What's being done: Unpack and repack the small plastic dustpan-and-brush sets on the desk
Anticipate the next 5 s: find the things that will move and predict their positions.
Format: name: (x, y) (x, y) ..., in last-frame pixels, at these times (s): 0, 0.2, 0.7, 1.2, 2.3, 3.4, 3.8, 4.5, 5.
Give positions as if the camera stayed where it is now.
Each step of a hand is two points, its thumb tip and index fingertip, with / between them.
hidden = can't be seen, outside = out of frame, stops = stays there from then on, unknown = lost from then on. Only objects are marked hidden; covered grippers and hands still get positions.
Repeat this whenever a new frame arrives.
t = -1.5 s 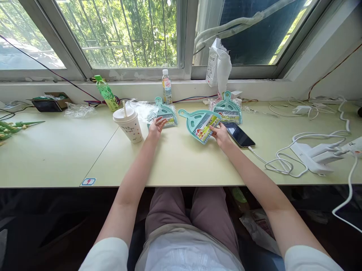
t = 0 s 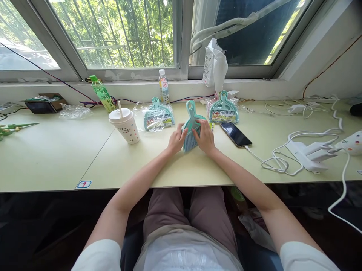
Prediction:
teal plastic dustpan: (193, 130) (193, 131) (184, 129) (189, 139) (198, 148) (196, 138) (186, 129) (189, 135) (191, 134)
small teal hand brush: (191, 129) (191, 129) (214, 123) (208, 136) (198, 147) (194, 136) (184, 128) (187, 133) (190, 132)
colorful paper label card: (208, 128) (209, 128) (227, 143) (227, 143) (227, 143) (227, 143) (224, 140) (198, 142) (195, 140)
left hand: (187, 128)/(187, 126) (187, 128)/(187, 126) (170, 122)/(173, 125) (177, 130)/(176, 135) (181, 135)/(187, 133) (192, 135)/(189, 126) (181, 129)/(179, 125) (184, 134)/(183, 129) (188, 139)/(184, 128)
right hand: (194, 127)/(194, 123) (197, 125)/(195, 125) (219, 116)/(214, 122) (207, 130)/(209, 132) (191, 139)/(193, 139) (202, 127)/(199, 126) (217, 134)/(211, 132) (205, 133)/(204, 133) (202, 129)/(204, 124)

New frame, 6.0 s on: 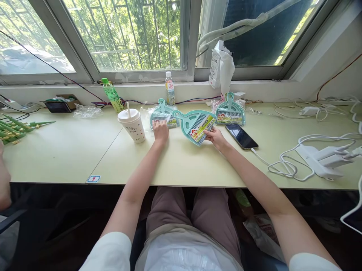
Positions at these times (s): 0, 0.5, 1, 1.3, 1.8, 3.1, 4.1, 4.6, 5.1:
teal plastic dustpan: (197, 125) (202, 127) (200, 128) (193, 133) (196, 128) (195, 126) (200, 120) stops
small teal hand brush: (195, 123) (200, 125) (198, 126) (191, 131) (194, 126) (193, 124) (198, 118) stops
clear plastic bag: (159, 119) (166, 116) (165, 121) (163, 123) (177, 111) (188, 117) (199, 116) stops
left hand: (169, 126)/(170, 121) (164, 125)/(171, 127) (178, 127)/(175, 120) (170, 131)/(174, 120) (182, 124)/(188, 117) (182, 123)/(179, 111) (194, 129)/(195, 124) (192, 129)/(180, 114) (195, 133)/(201, 127)

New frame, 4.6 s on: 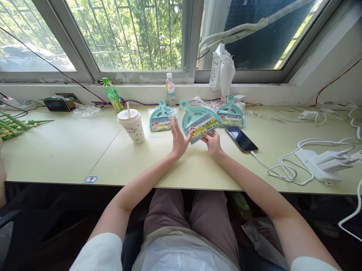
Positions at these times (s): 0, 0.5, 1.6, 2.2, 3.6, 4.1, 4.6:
colorful paper label card: (203, 128) (204, 128) (201, 128) (203, 129) (197, 132) stops
clear plastic bag: (199, 117) (200, 118) (198, 119) (199, 121) (195, 128) (199, 125) (197, 125)
left hand: (192, 131)/(180, 115) (195, 135)/(201, 129) (195, 131)/(194, 127) (197, 135)/(193, 129) (188, 137)/(190, 134) (195, 143)/(192, 124) (182, 130)/(183, 125)
right hand: (202, 130)/(205, 129) (203, 130)/(206, 128) (202, 130)/(205, 128) (202, 129)/(205, 128) (208, 128)/(209, 128) (209, 132)/(211, 126) (205, 133)/(213, 127)

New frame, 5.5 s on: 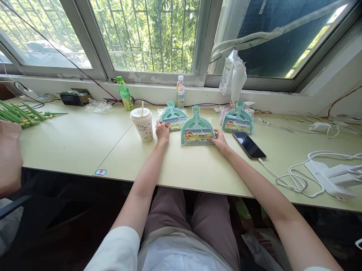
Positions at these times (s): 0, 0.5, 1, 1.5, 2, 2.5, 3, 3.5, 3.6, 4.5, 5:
teal plastic dustpan: (197, 130) (176, 122) (173, 117) stops
small teal hand brush: (197, 128) (176, 120) (173, 115) stops
colorful paper label card: (197, 136) (175, 127) (173, 122) stops
clear plastic bag: (197, 130) (176, 122) (174, 117) (170, 117) stops
teal plastic dustpan: (238, 120) (238, 120) (238, 120) (237, 119) (234, 118) (203, 131) (205, 134) (198, 122) (196, 121) (197, 123) (199, 125)
small teal hand brush: (238, 118) (238, 118) (238, 118) (237, 116) (234, 115) (201, 129) (204, 132) (197, 119) (195, 118) (196, 121) (198, 122)
colorful paper label card: (237, 127) (237, 127) (237, 127) (239, 127) (236, 125) (205, 138) (208, 138) (200, 129) (199, 127) (199, 130) (202, 130)
clear plastic bag: (238, 121) (238, 121) (238, 121) (237, 119) (234, 118) (203, 131) (205, 134) (198, 122) (196, 121) (197, 122) (200, 122)
left hand: (169, 127)/(168, 128) (162, 125)/(161, 123) (180, 133)/(182, 128) (175, 132)/(174, 123) (175, 131)/(175, 124) (184, 124)/(186, 129) (191, 130)/(189, 131) (183, 132)/(183, 127) (183, 132)/(183, 125) (183, 129)/(185, 125) (184, 123)/(188, 126)
right hand: (205, 138)/(212, 132) (188, 128)/(191, 123) (185, 123)/(187, 118) (221, 126)/(228, 123) (220, 127)/(220, 126) (194, 140)/(194, 140) (193, 143)/(193, 146) (196, 137)/(196, 139) (199, 133)/(199, 137) (205, 131)/(211, 129) (205, 129)/(207, 129)

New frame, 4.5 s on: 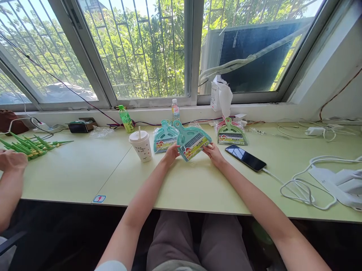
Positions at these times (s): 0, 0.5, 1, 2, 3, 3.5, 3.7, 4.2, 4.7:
teal plastic dustpan: (192, 141) (195, 142) (194, 145) (203, 154) (205, 144) (205, 144) (205, 145) stops
small teal hand brush: (191, 139) (193, 139) (192, 144) (201, 154) (203, 142) (202, 142) (202, 143) stops
colorful paper label card: (195, 147) (197, 147) (197, 149) (210, 156) (209, 146) (209, 146) (209, 147) stops
clear plastic bag: (192, 139) (195, 139) (190, 139) (188, 151) (172, 135) (166, 131) (167, 132) (158, 126) (162, 132)
left hand: (181, 146)/(183, 143) (181, 141)/(185, 143) (172, 135)/(176, 136) (182, 143)/(181, 145) (170, 141)/(170, 143) (156, 139)/(157, 137) (159, 139)/(166, 139) (165, 137)/(164, 135) (165, 138)/(172, 137)
right hand: (202, 146)/(208, 144) (202, 145)/(204, 144) (202, 145)/(203, 144) (212, 150)/(210, 147) (214, 144)/(215, 141) (214, 144)/(215, 142) (212, 144)/(214, 142) stops

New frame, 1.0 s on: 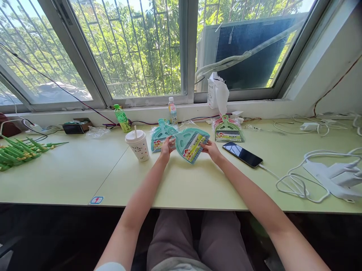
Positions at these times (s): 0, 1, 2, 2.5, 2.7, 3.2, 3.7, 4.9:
teal plastic dustpan: (191, 144) (200, 152) (202, 142) (202, 142) (202, 143) (200, 145) (200, 145) (185, 145)
small teal hand brush: (189, 142) (198, 152) (200, 140) (199, 140) (199, 141) (198, 143) (198, 143) (184, 143)
colorful paper label card: (194, 148) (207, 154) (207, 144) (206, 144) (206, 145) (204, 147) (203, 147) (210, 152)
clear plastic bag: (187, 138) (185, 149) (169, 134) (162, 130) (164, 131) (155, 125) (158, 131) (158, 131)
left hand: (169, 134)/(173, 135) (179, 142)/(179, 143) (167, 140)/(167, 142) (153, 138)/(153, 136) (156, 138)/(163, 138) (162, 136)/(161, 134) (162, 138)/(169, 136) (175, 139)/(177, 143)
right hand: (199, 143)/(200, 142) (209, 148)/(207, 145) (211, 142)/(212, 139) (211, 142)/(212, 140) (209, 142)/(211, 140) (208, 144)/(209, 141) (208, 143)/(209, 141) (212, 146)/(211, 145)

